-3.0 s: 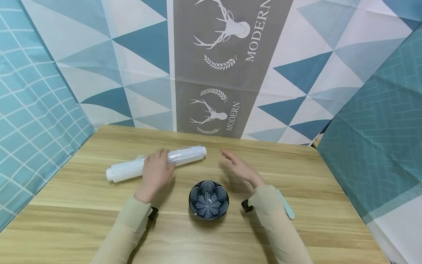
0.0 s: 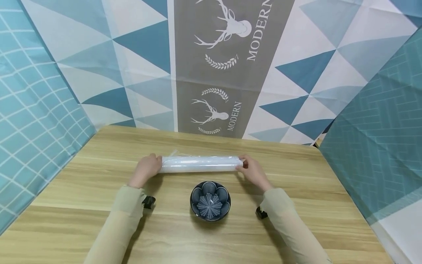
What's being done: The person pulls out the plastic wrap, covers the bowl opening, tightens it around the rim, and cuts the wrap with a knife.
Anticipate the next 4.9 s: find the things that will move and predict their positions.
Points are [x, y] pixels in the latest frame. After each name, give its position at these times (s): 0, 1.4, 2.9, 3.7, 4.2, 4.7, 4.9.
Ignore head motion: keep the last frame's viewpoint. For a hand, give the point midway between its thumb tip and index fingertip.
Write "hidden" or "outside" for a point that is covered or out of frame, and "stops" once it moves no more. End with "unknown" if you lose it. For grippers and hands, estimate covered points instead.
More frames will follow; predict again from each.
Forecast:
roll of plastic wrap: [199, 164] [209, 164] [211, 165] stops
left hand: [151, 158] [162, 156] [184, 157] [183, 158] [183, 161] [182, 164] [182, 165]
right hand: [234, 163] [244, 167] [236, 162] [238, 164] [239, 167] [240, 169] [239, 170]

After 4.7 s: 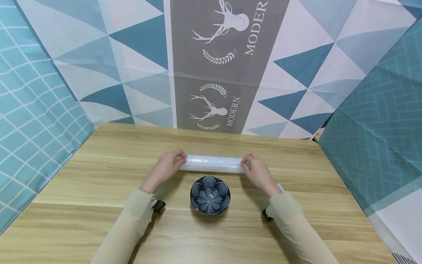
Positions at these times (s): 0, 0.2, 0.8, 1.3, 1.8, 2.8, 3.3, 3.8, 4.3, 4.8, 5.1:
roll of plastic wrap: [210, 164] [210, 164] [211, 163] [210, 163] [210, 164] [210, 167] [210, 168] [210, 168] [210, 171] stops
left hand: [181, 160] [181, 161] [181, 163] [180, 164] [180, 166] [180, 169] [179, 170] [179, 173] stops
right hand: [239, 165] [238, 165] [239, 167] [239, 168] [240, 169] [242, 173] [244, 174] [245, 174] [248, 175] stops

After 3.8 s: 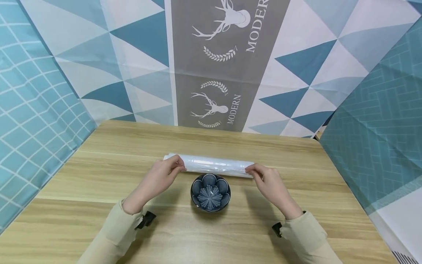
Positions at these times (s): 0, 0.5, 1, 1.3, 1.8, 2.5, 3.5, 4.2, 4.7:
left hand: [179, 170] [180, 172] [179, 173] [178, 172] [177, 171] [174, 174] [170, 197] [171, 212] [170, 221]
right hand: [245, 172] [248, 173] [249, 175] [250, 174] [252, 174] [254, 178] [257, 201] [254, 213] [253, 220]

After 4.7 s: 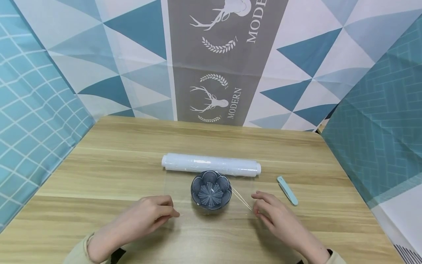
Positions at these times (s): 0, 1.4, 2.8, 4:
left hand: [170, 219] [175, 204] [179, 189] [184, 187]
right hand: [254, 217] [249, 207] [237, 186] [227, 183]

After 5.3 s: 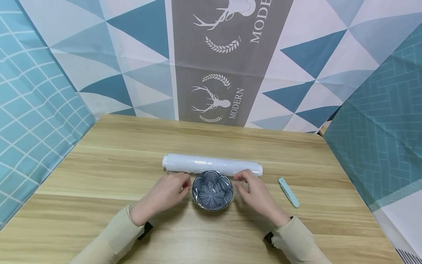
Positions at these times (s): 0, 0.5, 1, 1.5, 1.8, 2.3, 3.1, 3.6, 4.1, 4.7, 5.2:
left hand: [183, 190] [185, 189] [186, 190] [188, 188] [188, 188] [180, 191] [175, 199] [180, 198] [178, 194] [183, 187] [185, 185]
right hand: [232, 183] [239, 187] [232, 187] [230, 185] [230, 186] [236, 185] [235, 200] [233, 199] [235, 197] [235, 194] [233, 192]

